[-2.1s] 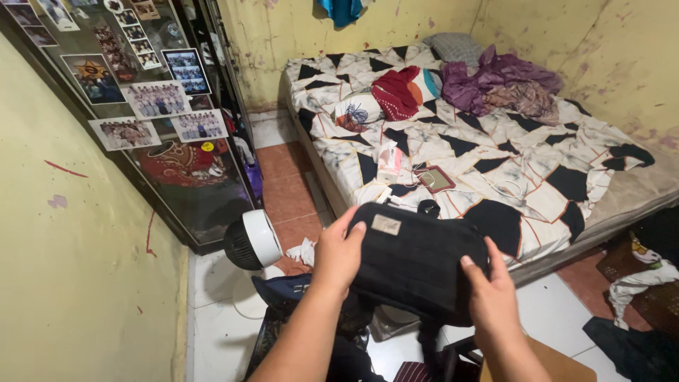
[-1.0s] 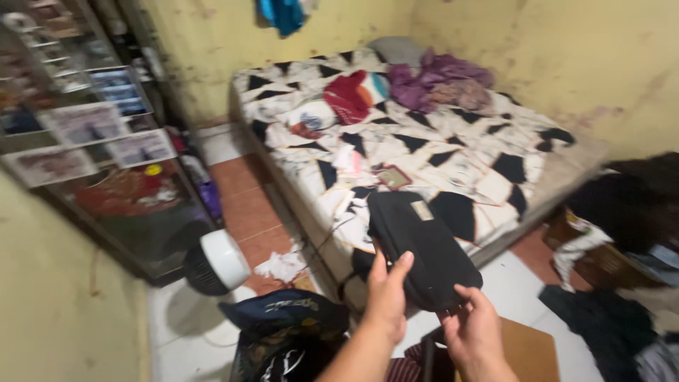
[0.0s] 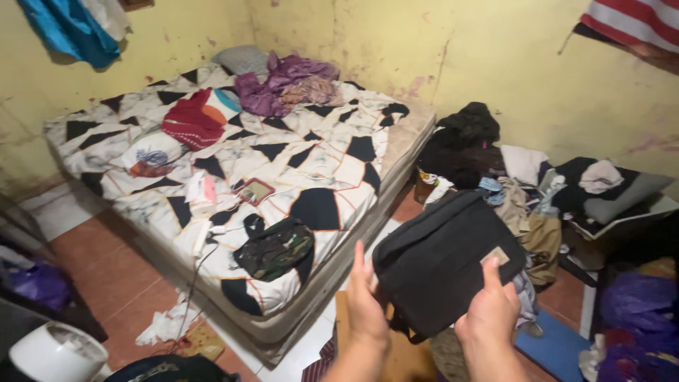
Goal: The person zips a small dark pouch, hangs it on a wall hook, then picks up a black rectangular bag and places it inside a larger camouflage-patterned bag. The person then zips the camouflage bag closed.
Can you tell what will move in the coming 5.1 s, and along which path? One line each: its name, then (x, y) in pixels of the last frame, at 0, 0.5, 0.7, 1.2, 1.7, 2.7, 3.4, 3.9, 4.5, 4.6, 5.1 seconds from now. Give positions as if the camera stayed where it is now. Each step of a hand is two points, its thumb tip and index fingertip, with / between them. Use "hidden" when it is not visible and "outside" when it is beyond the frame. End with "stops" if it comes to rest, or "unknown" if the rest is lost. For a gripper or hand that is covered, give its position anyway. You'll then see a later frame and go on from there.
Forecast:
black rectangular pouch with beige label: (448, 262) (571, 262) (632, 291) outside outside outside hidden hidden hidden hidden hidden
left hand: (365, 266)/(363, 243) (526, 239)/(491, 199) (587, 258)/(558, 219) outside outside outside unknown
right hand: (493, 258)/(486, 250) (615, 297)/(611, 291) outside outside outside unknown

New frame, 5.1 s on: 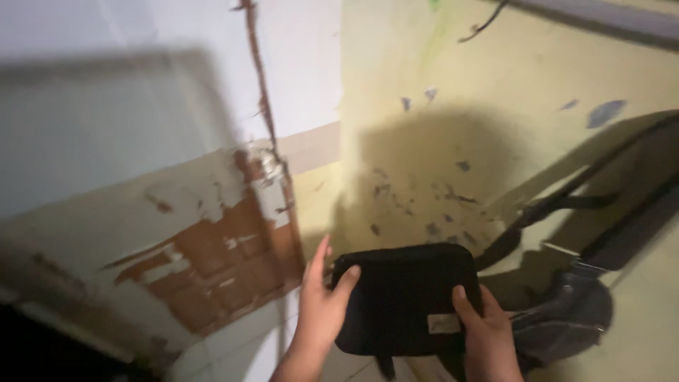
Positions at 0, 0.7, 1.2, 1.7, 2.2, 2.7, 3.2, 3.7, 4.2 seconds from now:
black rectangular pouch with beige label: (405, 299) outside outside outside hidden hidden hidden hidden hidden
left hand: (354, 270)/(325, 238) outside outside unknown
right hand: (459, 285)/(454, 284) (357, 342)/(343, 332) outside outside unknown

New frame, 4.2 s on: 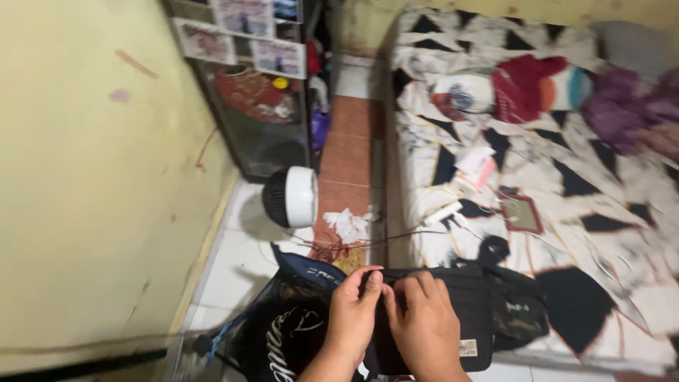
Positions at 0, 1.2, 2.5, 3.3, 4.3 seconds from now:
black rectangular pouch with beige label: (435, 316) outside outside outside outside
left hand: (379, 275)/(384, 273) outside/(398, 374) outside outside outside
right hand: (386, 291)/(399, 292) outside outside outside outside

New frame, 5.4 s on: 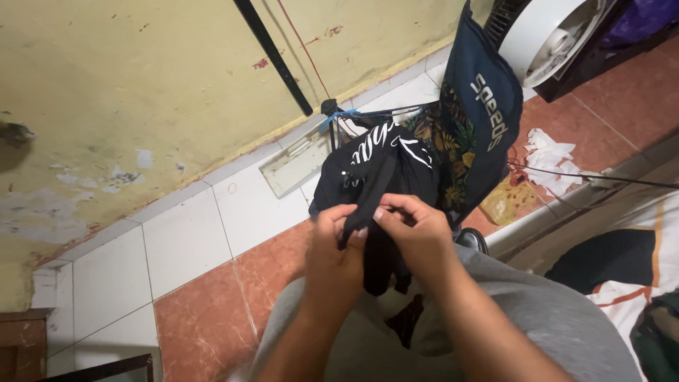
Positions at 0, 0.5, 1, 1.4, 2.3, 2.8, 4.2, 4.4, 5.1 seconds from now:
black rectangular pouch with beige label: (380, 228) (381, 244) (382, 252) (391, 227) (404, 208) (402, 241) (397, 270) (386, 258) (384, 230)
left hand: (361, 230)/(353, 210) (370, 223)/(356, 208) (353, 214)/(351, 207) (380, 217)/(371, 201) (393, 215)/(377, 192) (380, 210)/(380, 201) (384, 209)/(388, 221) (379, 203)/(382, 209) (439, 193)/(417, 185)
right hand: (380, 214)/(379, 204) (371, 226)/(372, 224) (396, 208)/(397, 203) (393, 215)/(395, 210) (402, 205)/(403, 206) (416, 194)/(418, 191) (448, 181)/(443, 176) (445, 186)/(428, 189) (449, 175)/(432, 188)

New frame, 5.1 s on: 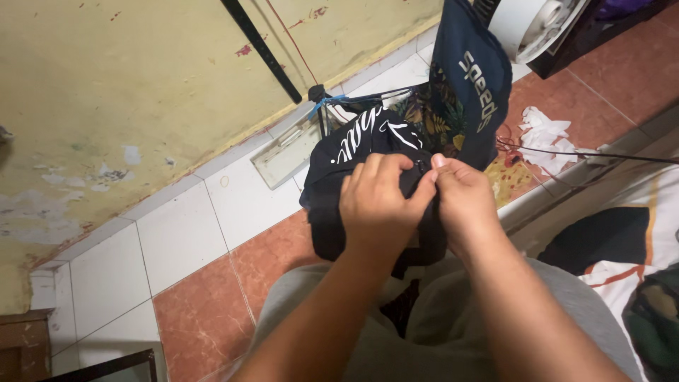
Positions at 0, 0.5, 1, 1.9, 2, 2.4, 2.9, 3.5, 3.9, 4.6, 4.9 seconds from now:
black rectangular pouch with beige label: (378, 218) (384, 220) (384, 222) (397, 225) (398, 223) (389, 215) (403, 223) (415, 224) (406, 225) (417, 221) (406, 222)
left hand: (430, 175)/(407, 169) (414, 162)/(404, 170) (407, 163)/(401, 171) (418, 158)/(418, 171) (417, 164)/(411, 175) (422, 158)/(412, 167) (415, 162)/(410, 175) (420, 160)/(408, 170) (407, 165)/(404, 176) (410, 171)/(398, 179) (397, 169)/(392, 180)
right hand: (440, 156)/(425, 170) (438, 161)/(422, 176) (437, 166)/(419, 178) (437, 157)/(417, 175) (446, 156)/(419, 172) (455, 153)/(428, 168) (455, 159)/(428, 170) (433, 151)/(426, 170) (427, 160)/(416, 171) (423, 168)/(425, 162) (413, 163)/(414, 164)

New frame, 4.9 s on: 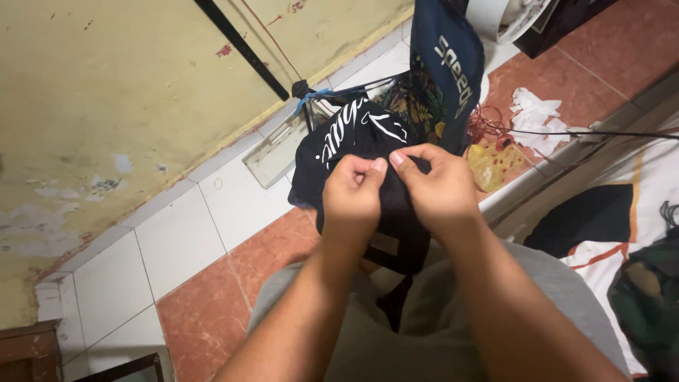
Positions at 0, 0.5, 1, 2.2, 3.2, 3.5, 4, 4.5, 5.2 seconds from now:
black rectangular pouch with beige label: (393, 215) (396, 219) (389, 204) (387, 194) (387, 215) (391, 209) (384, 226) (391, 236) (393, 244)
left hand: (380, 163)/(377, 174) (374, 164)/(376, 175) (374, 165)/(364, 174) (377, 156)/(363, 166) (371, 139)/(372, 150) (388, 140)/(374, 152) (377, 141)/(373, 153) (376, 149)/(363, 160) (375, 150)/(368, 162)
right hand: (395, 156)/(398, 157) (404, 159)/(404, 166) (390, 172)/(393, 157) (405, 163)/(404, 151) (405, 152)/(392, 163) (414, 160)/(399, 164) (390, 164)/(389, 179) (396, 171)/(397, 190) (389, 165)/(392, 184)

